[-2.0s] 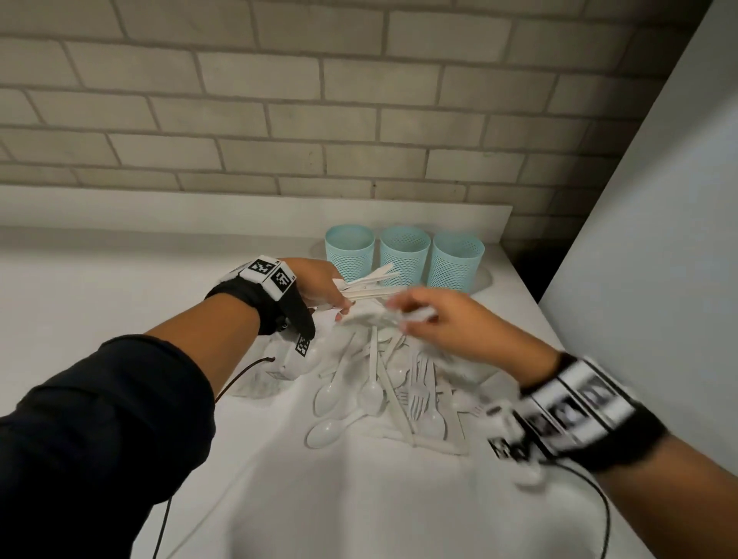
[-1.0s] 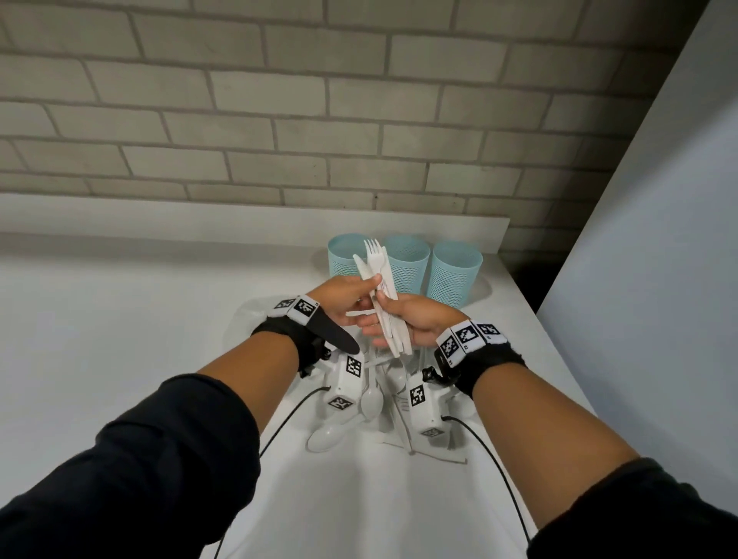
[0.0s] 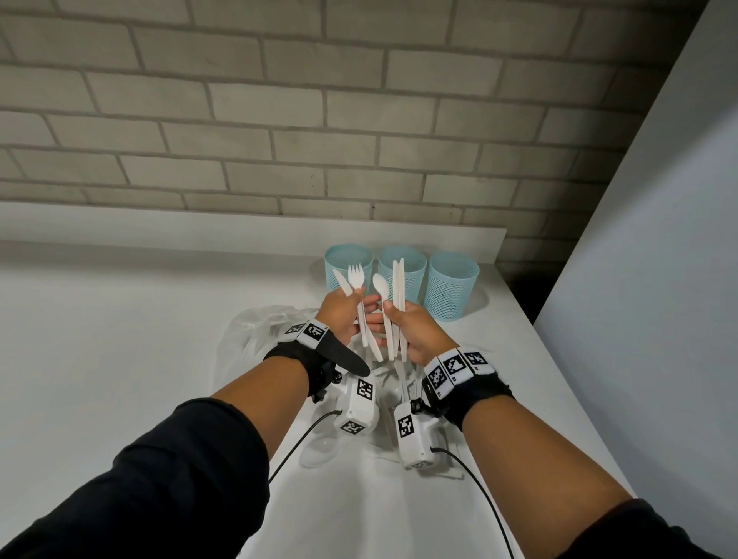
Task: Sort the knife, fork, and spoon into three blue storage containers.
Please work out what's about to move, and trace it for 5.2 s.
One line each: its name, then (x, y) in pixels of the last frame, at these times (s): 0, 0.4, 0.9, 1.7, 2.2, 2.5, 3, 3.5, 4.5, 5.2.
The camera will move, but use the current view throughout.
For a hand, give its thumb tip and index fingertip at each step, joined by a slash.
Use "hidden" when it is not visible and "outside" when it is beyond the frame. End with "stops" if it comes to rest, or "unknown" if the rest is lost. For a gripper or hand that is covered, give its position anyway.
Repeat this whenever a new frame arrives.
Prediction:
pair of white plastic knives: (399, 305) (392, 304) (402, 291) (436, 217) (368, 231) hidden hidden hidden hidden (364, 252)
white plastic knife: (357, 309) hidden hidden (361, 279) (325, 274) (327, 269) (336, 255) (339, 258) hidden hidden
white plastic fork: (361, 307) (367, 308) (362, 293) (371, 271) (338, 268) (334, 270) hidden hidden (372, 247) (387, 258)
white plastic spoon: (385, 311) (373, 312) (368, 300) (369, 280) (331, 266) (331, 272) hidden hidden (355, 261) (392, 270)
left hand: (364, 286)/(374, 291) (376, 294)/(386, 294) (375, 282)/(377, 281) (374, 261)/(383, 259) (340, 255)/(345, 251) (340, 260)/(345, 260) (348, 260)/(351, 240) (354, 254)/(357, 248) (362, 250)/(371, 246) (395, 265)/(403, 265)
right hand: (383, 303)/(372, 307) (376, 302)/(366, 317) (394, 295)/(383, 300) (421, 225)/(418, 218) (350, 239)/(348, 233) (333, 210)/(340, 210) (328, 239)/(343, 244) (339, 239)/(344, 243) (389, 204)/(394, 199) (396, 232)/(409, 216)

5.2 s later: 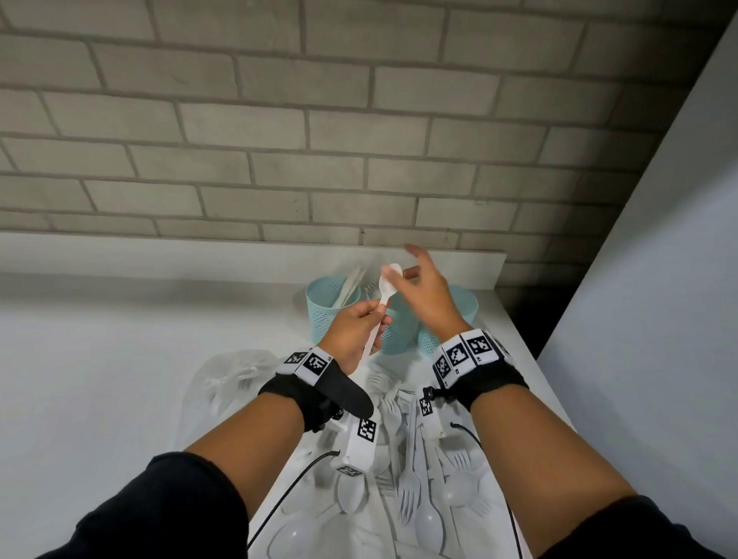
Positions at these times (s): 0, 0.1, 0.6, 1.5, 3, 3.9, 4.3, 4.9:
white plastic spoon: (381, 309) (391, 304) (460, 296) (438, 291) stops
pair of white plastic forks: hidden hidden hidden hidden (395, 352) (390, 306) (378, 304) (428, 244)
white plastic knife: hidden hidden hidden hidden hidden (367, 369) (364, 357) (355, 350)
white plastic knife: hidden hidden hidden hidden (363, 355) (351, 354) (345, 354) (341, 343)
white plastic spoon: hidden hidden hidden hidden (354, 344) (347, 347) (352, 365) (347, 348)
left hand: (384, 306)/(393, 304) (394, 309)/(403, 310) (361, 370)/(343, 387) (375, 418)/(354, 405) (373, 340)/(381, 347) (370, 343)/(380, 338) (369, 342)/(381, 347) (360, 328)/(371, 332)
right hand: (385, 268)/(400, 248) (396, 273)/(396, 256) (471, 273)/(478, 263) (393, 412)/(406, 392) (381, 366)/(373, 370) (377, 308)/(377, 322) (365, 303)/(368, 311) (428, 242)/(417, 240)

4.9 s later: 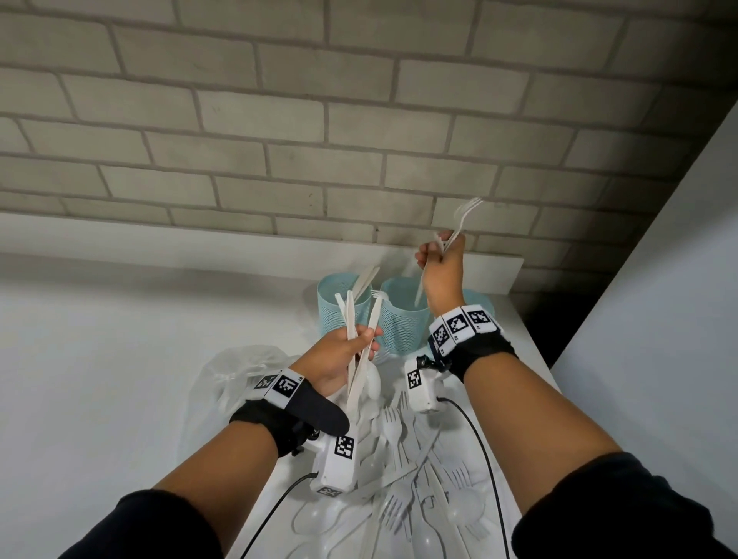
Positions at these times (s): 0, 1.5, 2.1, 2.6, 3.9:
pair of white plastic forks: (446, 246) hidden hidden hidden (401, 287)
white plastic knife: (366, 352) (401, 347) (379, 351) (393, 323) (352, 288)
white plastic knife: (352, 343) (343, 357) (358, 358) (384, 317) (348, 291)
white plastic spoon: (357, 349) (356, 349) (370, 370) (359, 352) (322, 328)
left hand: (372, 329)/(383, 333) (356, 319)/(379, 328) (379, 333)/(398, 347) (374, 344)/(386, 342) (324, 318)/(326, 300)
right hand: (446, 244)/(434, 241) (385, 301)/(389, 307) (350, 315)/(348, 294) (397, 290)/(406, 281) (347, 277)/(349, 258)

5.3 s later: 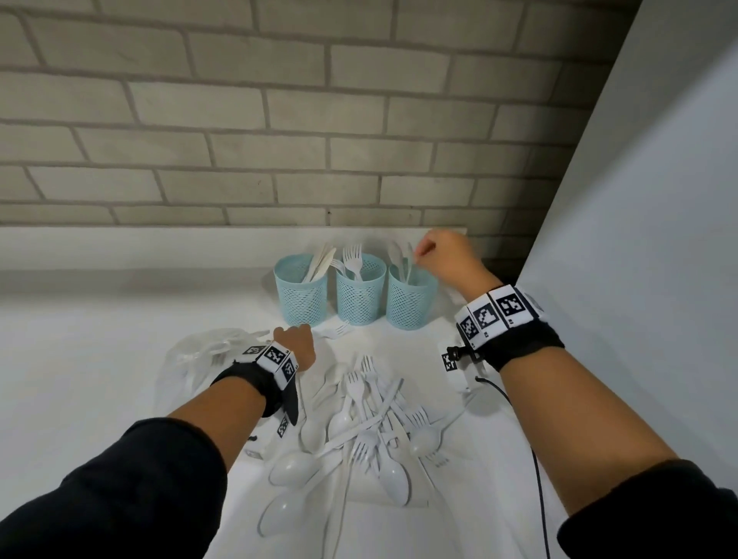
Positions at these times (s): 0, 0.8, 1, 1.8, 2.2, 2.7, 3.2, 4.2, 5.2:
pair of white plastic forks: hidden hidden hidden hidden hidden hidden hidden (406, 344) (362, 335)
white plastic spoon: hidden hidden hidden hidden hidden hidden hidden (375, 350) (353, 311)
white plastic spoon: hidden hidden hidden hidden hidden hidden hidden (334, 348) (335, 331)
white plastic fork: (378, 424) (378, 424) (378, 424) (378, 424) (394, 411) (387, 437) (366, 442) (362, 425) (362, 431)
left hand: (307, 345)/(302, 332) (310, 360)/(294, 363) (320, 384)/(293, 383) (337, 394)/(315, 391) (342, 375)/(317, 377) (331, 375)/(312, 363) (338, 375)/(310, 380) (341, 336)/(349, 334) (353, 331)/(363, 320)
right hand: (419, 258)/(413, 259) (398, 411)/(423, 406) (392, 407)/(414, 403) (409, 371)/(413, 352) (459, 305)/(451, 303) (446, 443)/(438, 421) (397, 440)/(423, 423) (386, 321)/(376, 332) (350, 296)/(339, 306)

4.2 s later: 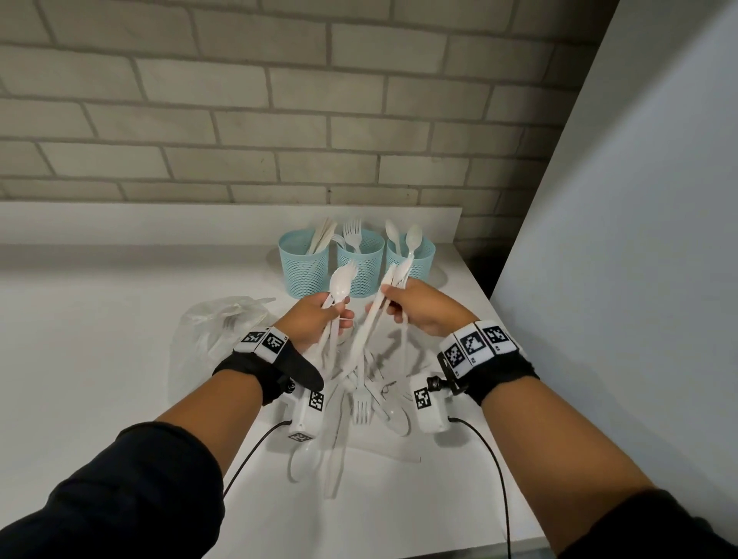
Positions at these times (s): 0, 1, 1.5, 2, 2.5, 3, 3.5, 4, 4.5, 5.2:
pair of white plastic forks: (402, 302) (362, 297) (364, 272) (367, 253) (392, 188) (356, 238) stops
white plastic spoon: (374, 313) (353, 279) (349, 273) (356, 283) (351, 256) (343, 251) (347, 253) (437, 193) (433, 216) (428, 245)
white plastic knife: hidden hidden (337, 295) (341, 307) (345, 278) (340, 278) (343, 284) (348, 283) (347, 286) (333, 248)
white plastic spoon: (336, 313) (337, 297) (326, 290) (334, 301) (333, 278) (331, 274) (333, 281) (340, 279) (334, 282) (307, 278)
white plastic spoon: hidden hidden hidden hidden (337, 318) (338, 318) (341, 322) (344, 321) (336, 316) (325, 308)
left hand: (343, 302)/(349, 301) (353, 297)/(362, 288) (340, 288)/(348, 281) (350, 299)/(360, 297) (346, 270)/(353, 263) (342, 269)/(348, 257) (346, 274)/(351, 259) (353, 271)/(358, 260) (348, 276)/(355, 261) (316, 263)/(323, 255)
right hand: (384, 287)/(374, 297) (351, 265)/(340, 275) (373, 225)/(352, 231) (353, 242)/(341, 252) (398, 177)/(399, 171) (359, 222)/(372, 203) (339, 226)/(350, 207) (442, 178)/(460, 167) (410, 214)/(423, 204) (352, 263)/(345, 263)

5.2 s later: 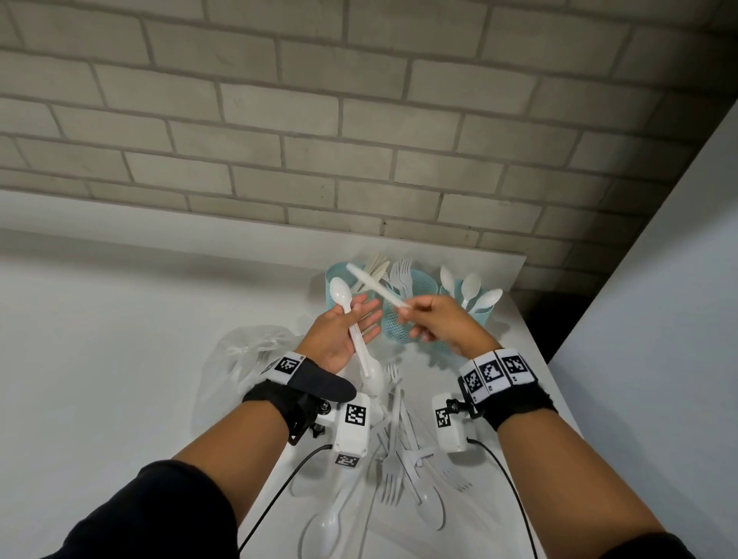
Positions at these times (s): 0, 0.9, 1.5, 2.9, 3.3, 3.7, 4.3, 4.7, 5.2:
white plastic knife: (382, 289) (372, 277) stops
white plastic spoon: (351, 319) (343, 315) (356, 333) hidden hidden hidden hidden hidden hidden
white plastic spoon: (364, 354) (366, 344) (406, 340) (474, 283) (481, 298) stops
white plastic fork: hidden hidden (401, 403) (401, 403) (401, 403) (400, 396) (430, 336) (402, 416) hidden
white plastic spoon: hidden hidden hidden (368, 384) (368, 384) (371, 389) (364, 376) (352, 380) (359, 409)
left hand: (363, 306)/(371, 296) (354, 308)/(358, 292) (369, 330)/(376, 347) (359, 398)/(342, 385) (353, 398)/(341, 404) (381, 398)/(354, 409) (376, 377)/(351, 397) (352, 348)/(354, 357) (389, 427)/(353, 428)
right hand: (401, 310)/(393, 308) (370, 293)/(380, 308) (417, 339)/(413, 339) (466, 270)/(486, 254) (410, 344)/(409, 346) (399, 400)/(415, 400) (426, 338)/(429, 343) (405, 442)/(420, 434) (401, 413)/(413, 403)

